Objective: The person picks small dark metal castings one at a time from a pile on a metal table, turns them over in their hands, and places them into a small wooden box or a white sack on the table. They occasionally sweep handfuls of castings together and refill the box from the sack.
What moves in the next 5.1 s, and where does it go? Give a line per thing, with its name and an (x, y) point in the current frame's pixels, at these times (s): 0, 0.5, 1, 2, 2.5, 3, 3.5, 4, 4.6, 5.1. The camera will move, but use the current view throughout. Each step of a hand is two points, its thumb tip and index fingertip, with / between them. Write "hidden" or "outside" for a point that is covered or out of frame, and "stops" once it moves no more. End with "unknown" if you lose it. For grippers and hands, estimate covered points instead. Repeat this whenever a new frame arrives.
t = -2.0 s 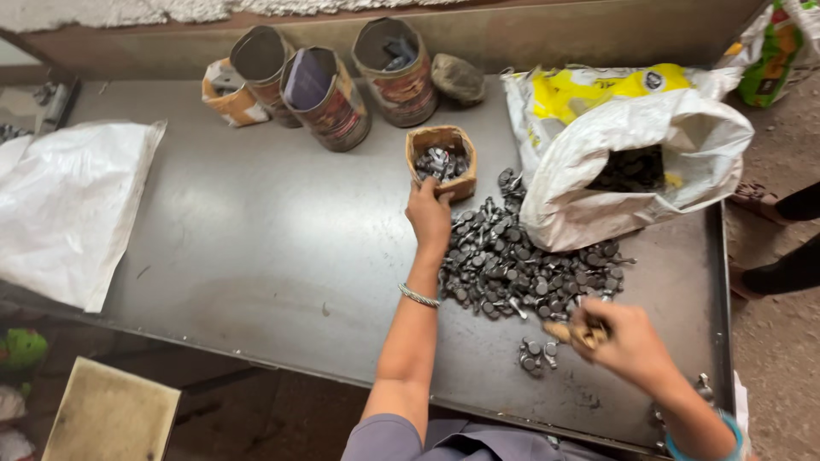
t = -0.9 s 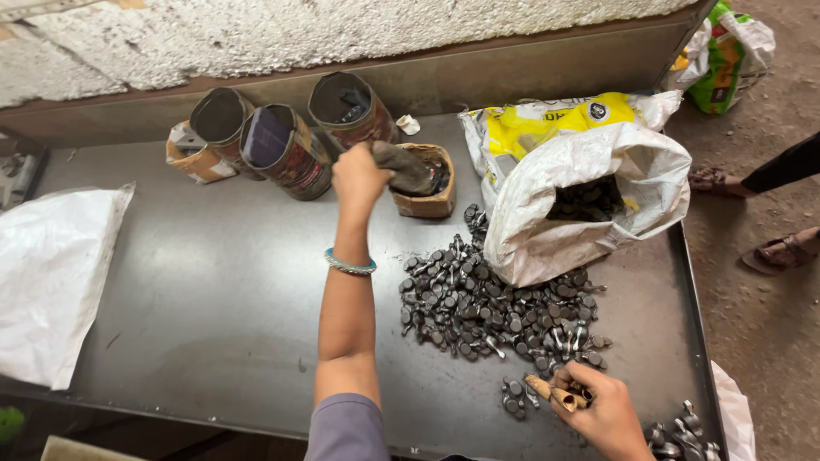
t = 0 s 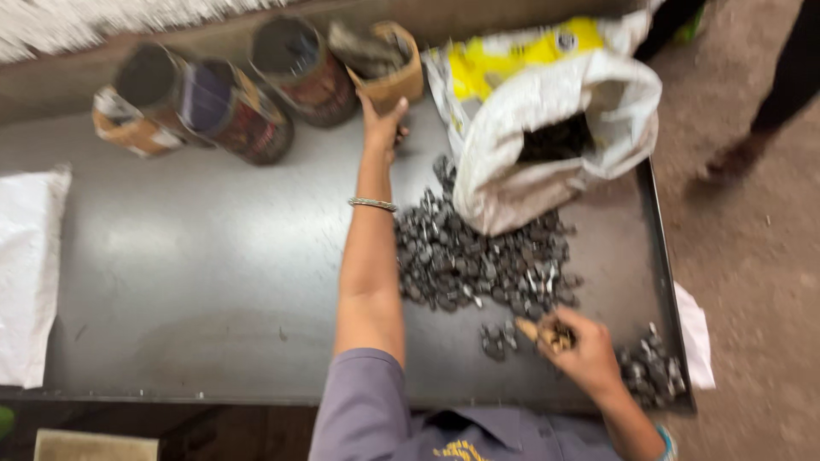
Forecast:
small brown cardboard box: (388, 70) (388, 103) (387, 141) stops
bunch of tan finger guards: (547, 334) (515, 439) outside outside stops
left hand: (407, 91)/(358, 84) (488, 327)/(477, 303) (495, 353)/(489, 324) (504, 372)/(516, 356) (506, 370)/(519, 354) (503, 371)/(530, 340) (511, 357)/(548, 325) (500, 367)/(506, 316) (531, 367)/(527, 331) (539, 347)/(559, 346)
right hand: (540, 343)/(547, 331) (534, 361)/(539, 352) (512, 368)/(512, 357) (543, 379)/(546, 360) (550, 369)/(552, 335) (582, 384)/(588, 365) (574, 375)/(570, 364) (527, 379)/(555, 365) (552, 387)/(556, 349) (551, 372)/(550, 350)

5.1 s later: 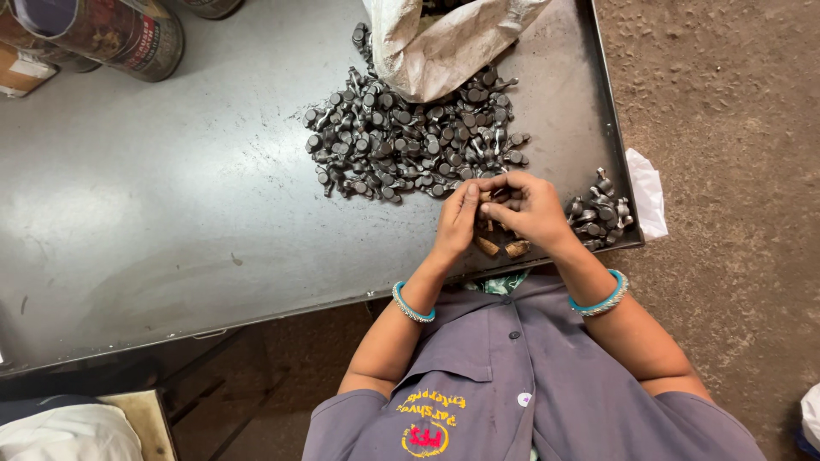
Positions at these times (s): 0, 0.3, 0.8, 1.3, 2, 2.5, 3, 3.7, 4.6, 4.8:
bunch of tan finger guards: (497, 238) (497, 238) (497, 238) (497, 238) (497, 238) (497, 238) (497, 238) (497, 238) (479, 236) (478, 235)
left hand: (473, 185)/(493, 184) (474, 187)/(497, 192) (474, 185)/(492, 211) (459, 177)/(458, 160) (474, 217)/(435, 155) (489, 217)/(459, 145) (473, 213)/(478, 179) (471, 201)/(479, 204) (491, 252)/(494, 201) (493, 225)/(493, 210)
right hand: (487, 206)/(485, 188) (497, 212)/(486, 201) (480, 215)/(491, 205) (469, 227)/(465, 200) (495, 213)/(491, 203) (488, 215)/(481, 209) (503, 254)/(505, 238) (486, 225)/(486, 219) (496, 216)/(510, 184) (489, 212)/(495, 187)

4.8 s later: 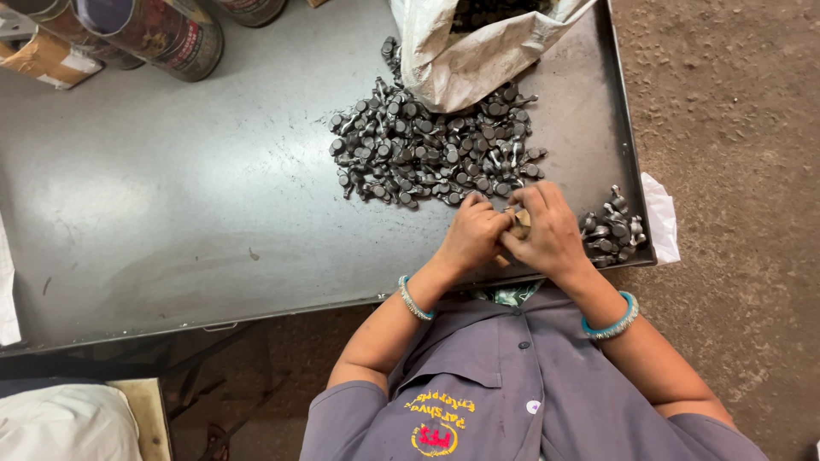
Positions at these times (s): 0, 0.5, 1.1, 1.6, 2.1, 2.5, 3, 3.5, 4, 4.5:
bunch of tan finger guards: (515, 225) (505, 206) hidden hidden hidden hidden hidden hidden hidden hidden
left hand: (510, 237)/(511, 222) (513, 227)/(515, 221) (327, 206)/(308, 194) (383, 212)/(378, 197) (471, 241)/(469, 223) (456, 215)/(477, 192) (472, 223)/(485, 183) (426, 205)/(445, 172) (440, 219)/(467, 177) (455, 214)/(483, 191)
right hand: (508, 223)/(515, 199) (512, 222)/(514, 192) (498, 236)/(477, 211) (435, 225)/(415, 201) (508, 211)/(506, 196) (529, 223)/(529, 206) (513, 203)/(507, 202) (499, 242)/(493, 226) (521, 218)/(519, 197) (517, 196)/(512, 178)

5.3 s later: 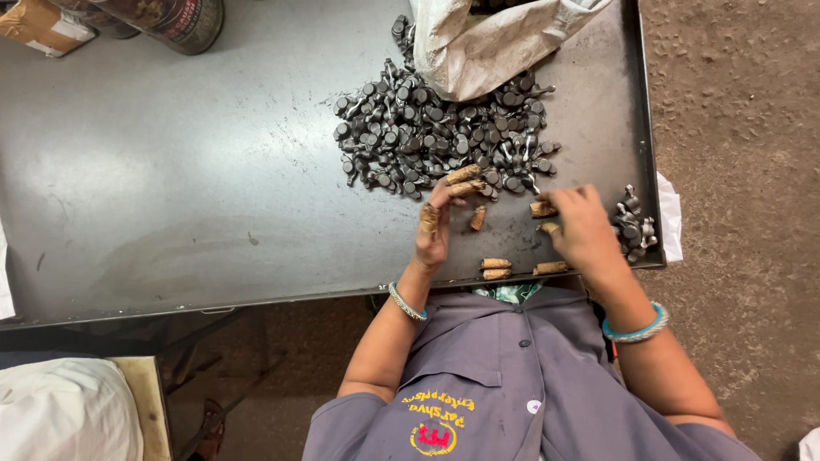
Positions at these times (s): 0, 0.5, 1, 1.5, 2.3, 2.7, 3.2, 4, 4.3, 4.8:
left hand: (429, 206)/(464, 183) (514, 236)/(505, 192) (497, 222)/(493, 184) (502, 220)/(482, 173) (488, 191)/(498, 167) (445, 199)/(477, 173) (429, 216)/(471, 168) (453, 210)/(494, 162) (494, 254)/(521, 196) (464, 214)/(459, 199)
right hand: (547, 224)/(546, 197) (531, 224)/(532, 202) (539, 241)/(553, 207) (546, 222)/(548, 172) (519, 232)/(539, 180) (504, 279)/(482, 250) (531, 233)/(517, 201) (517, 231)/(511, 216) (530, 225)/(523, 209) (496, 277)/(488, 252)

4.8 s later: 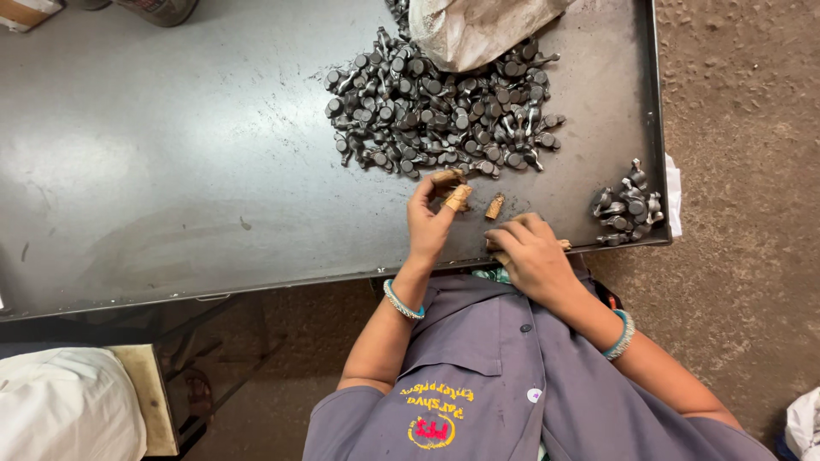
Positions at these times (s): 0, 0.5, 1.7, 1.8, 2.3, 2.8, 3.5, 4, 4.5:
left hand: (463, 192)/(458, 177) (494, 202)/(501, 195) (467, 203)/(455, 188) (490, 212)/(476, 190) (483, 178)/(483, 160) (494, 183)/(496, 172) (561, 205)/(556, 203) (558, 261)/(562, 237) (482, 195)/(484, 175)
right hand: (498, 257)/(489, 232) (521, 225)/(516, 199) (517, 226)/(523, 174) (510, 227)/(516, 173) (547, 244)/(513, 206) (527, 225)/(510, 186) (611, 222)/(566, 205) (738, 226)/(671, 161) (557, 273)/(547, 196)

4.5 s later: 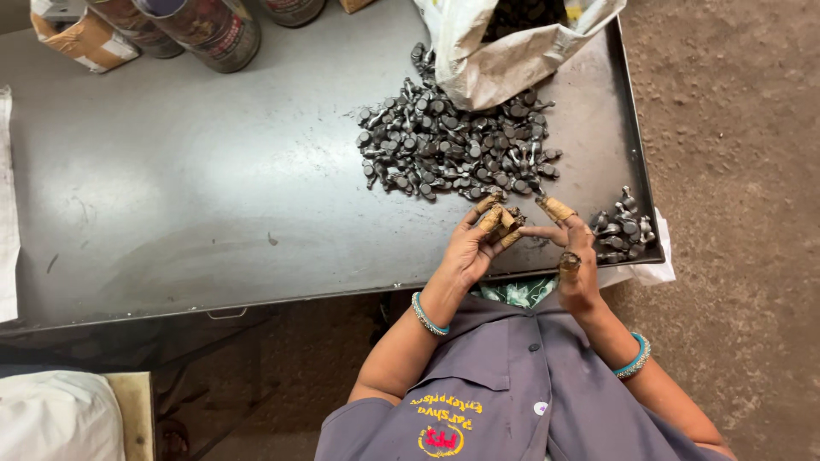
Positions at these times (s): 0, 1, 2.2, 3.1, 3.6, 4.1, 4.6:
white sack of castings: (515, 44) (515, 44) outside outside outside outside outside
left hand: (495, 211)/(496, 196) (469, 202)/(472, 193) outside outside outside outside outside
right hand: (568, 257)/(553, 202) (560, 192)/(508, 172) outside outside outside outside outside

